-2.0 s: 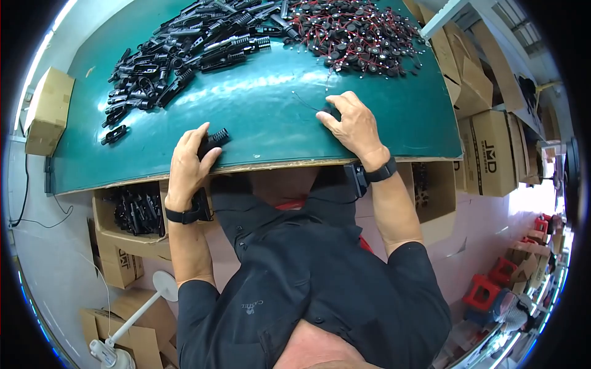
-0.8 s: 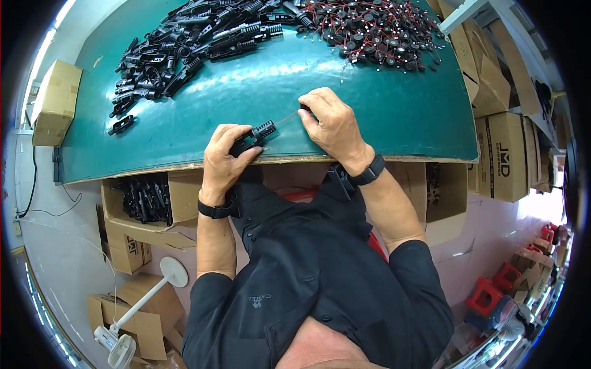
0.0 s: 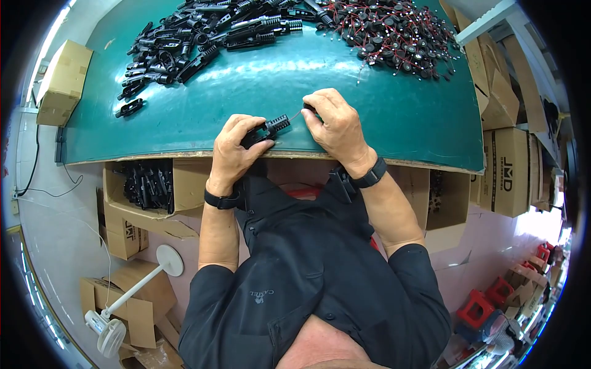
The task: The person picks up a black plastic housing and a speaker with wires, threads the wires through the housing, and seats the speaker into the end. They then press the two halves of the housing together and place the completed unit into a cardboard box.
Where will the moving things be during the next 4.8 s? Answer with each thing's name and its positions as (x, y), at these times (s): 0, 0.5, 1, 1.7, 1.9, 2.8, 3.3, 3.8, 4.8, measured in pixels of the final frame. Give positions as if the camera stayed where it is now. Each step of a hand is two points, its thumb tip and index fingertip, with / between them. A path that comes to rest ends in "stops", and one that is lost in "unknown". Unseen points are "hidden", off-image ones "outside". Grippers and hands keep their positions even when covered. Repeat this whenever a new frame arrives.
small round speaker with wires: (309, 108) (309, 107) (303, 109) (292, 118) (290, 122) (289, 127) (294, 127) stops
right hand: (307, 112)/(306, 101) (309, 111)/(307, 101) (303, 112)/(302, 101) (291, 126)/(287, 114) (290, 129)/(286, 118) (292, 134)/(292, 125) (295, 135)/(293, 121) (298, 136)/(297, 125) (300, 133)/(297, 125)

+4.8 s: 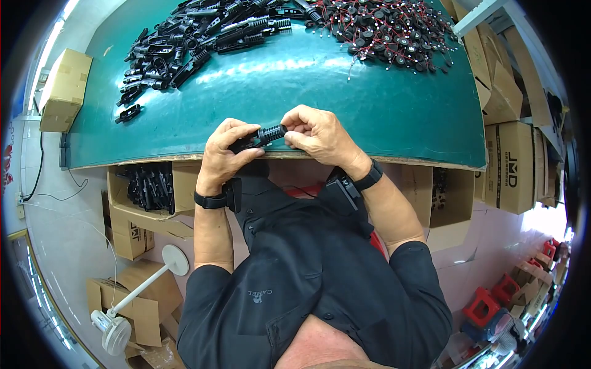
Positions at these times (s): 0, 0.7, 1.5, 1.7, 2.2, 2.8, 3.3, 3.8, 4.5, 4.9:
black plastic housing: (260, 137) (209, 126) (163, 176) (145, 189) hidden hidden hidden hidden hidden hidden
black plastic housing: (190, 69) (190, 69) (190, 69) (190, 69) (191, 67) (226, 111) (235, 118) (239, 119) (240, 117) (244, 121)
small round speaker with wires: (284, 130) (223, 125) (172, 161) (146, 178) hidden hidden hidden hidden hidden hidden
small round speaker with wires: hidden hidden hidden hidden hidden (370, 54) (376, 80) (370, 103) (360, 108) (351, 108)
left hand: (260, 154)/(257, 127) (201, 129)/(202, 122) (173, 184)/(162, 170) (152, 191)/(142, 184) (182, 86)/(177, 73) (208, 118)/(213, 99) (225, 131)/(228, 111) (234, 132)/(232, 107) (236, 132)/(232, 109) (239, 133)/(235, 112)
right hand: (287, 134)/(285, 125) (287, 135)/(287, 123) (287, 136)/(286, 125) (287, 134)/(287, 124) (285, 132)/(286, 122) (367, 58)/(372, 53) (373, 83)/(376, 77) (367, 98)/(374, 89) (354, 110)/(360, 102) (347, 109)/(352, 101)

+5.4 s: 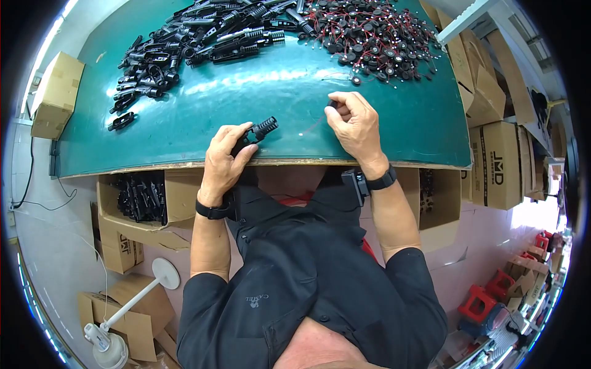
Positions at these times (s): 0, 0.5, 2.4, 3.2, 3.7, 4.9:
black plastic housing: (255, 135) (250, 137) hidden (251, 141) (262, 141) (229, 117)
small round speaker with wires: (333, 104) (312, 111) (285, 142) (283, 144) (286, 137) (237, 123)
right hand: (328, 109)/(330, 97) (306, 112)/(312, 101) (282, 151)/(282, 146) (283, 152)/(280, 146) (286, 145)/(286, 129) (290, 142)/(289, 127)

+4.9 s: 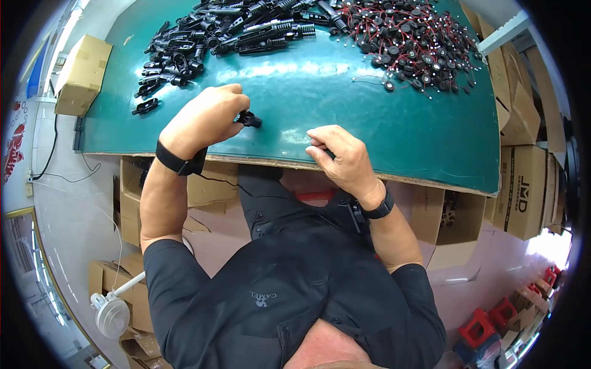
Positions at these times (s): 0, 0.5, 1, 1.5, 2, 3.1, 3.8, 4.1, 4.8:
black plastic housing: (246, 119) (235, 119) (165, 192) hidden hidden hidden hidden hidden hidden
black plastic housing: (146, 106) (146, 106) (146, 106) (151, 115) (212, 124) (260, 127) (270, 129) (256, 132) (254, 139)
small round speaker with wires: (389, 87) (389, 87) (389, 87) (389, 87) (387, 94) (370, 108) (349, 116) (330, 115) hidden
left hand: (235, 123)/(241, 110) (225, 134)/(224, 118) (143, 150)/(124, 146) (162, 115)/(155, 121) (197, 141)/(198, 134) (251, 141)/(252, 118) (263, 143)/(262, 122) (258, 145)/(252, 123) (261, 151)/(249, 129)
right hand: (311, 148)/(310, 132) (311, 149)/(311, 135) (307, 145)/(307, 133) (318, 137)/(318, 128) (382, 94)/(387, 86) (361, 110)/(366, 103) (344, 121)/(344, 107) (329, 119)/(328, 109) (290, 165)/(284, 165)

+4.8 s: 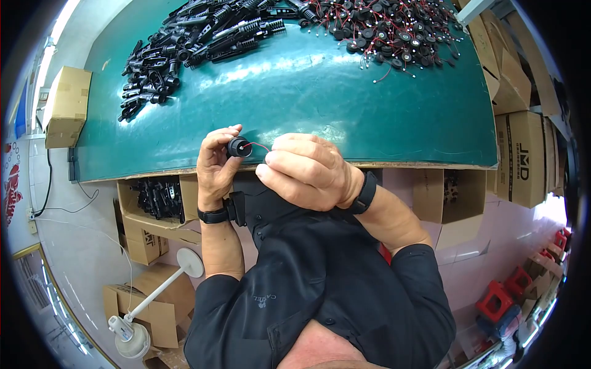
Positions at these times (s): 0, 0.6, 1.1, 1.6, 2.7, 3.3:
black plastic housing: (235, 147) (239, 147) (247, 145) (255, 144) (255, 142) (252, 137)
small round speaker with wires: hidden hidden (269, 139) (277, 137) (275, 132) (275, 122)
left hand: (245, 157)/(229, 137) (247, 157)/(233, 137) (250, 156)/(238, 135) (253, 158)/(245, 137) (252, 158)/(245, 136) (245, 153)/(239, 132)
right hand: (271, 170)/(262, 171) (266, 171)/(256, 169) (273, 144)/(268, 132) (279, 145)/(277, 130) (282, 140)/(281, 131) (302, 138)/(299, 122)

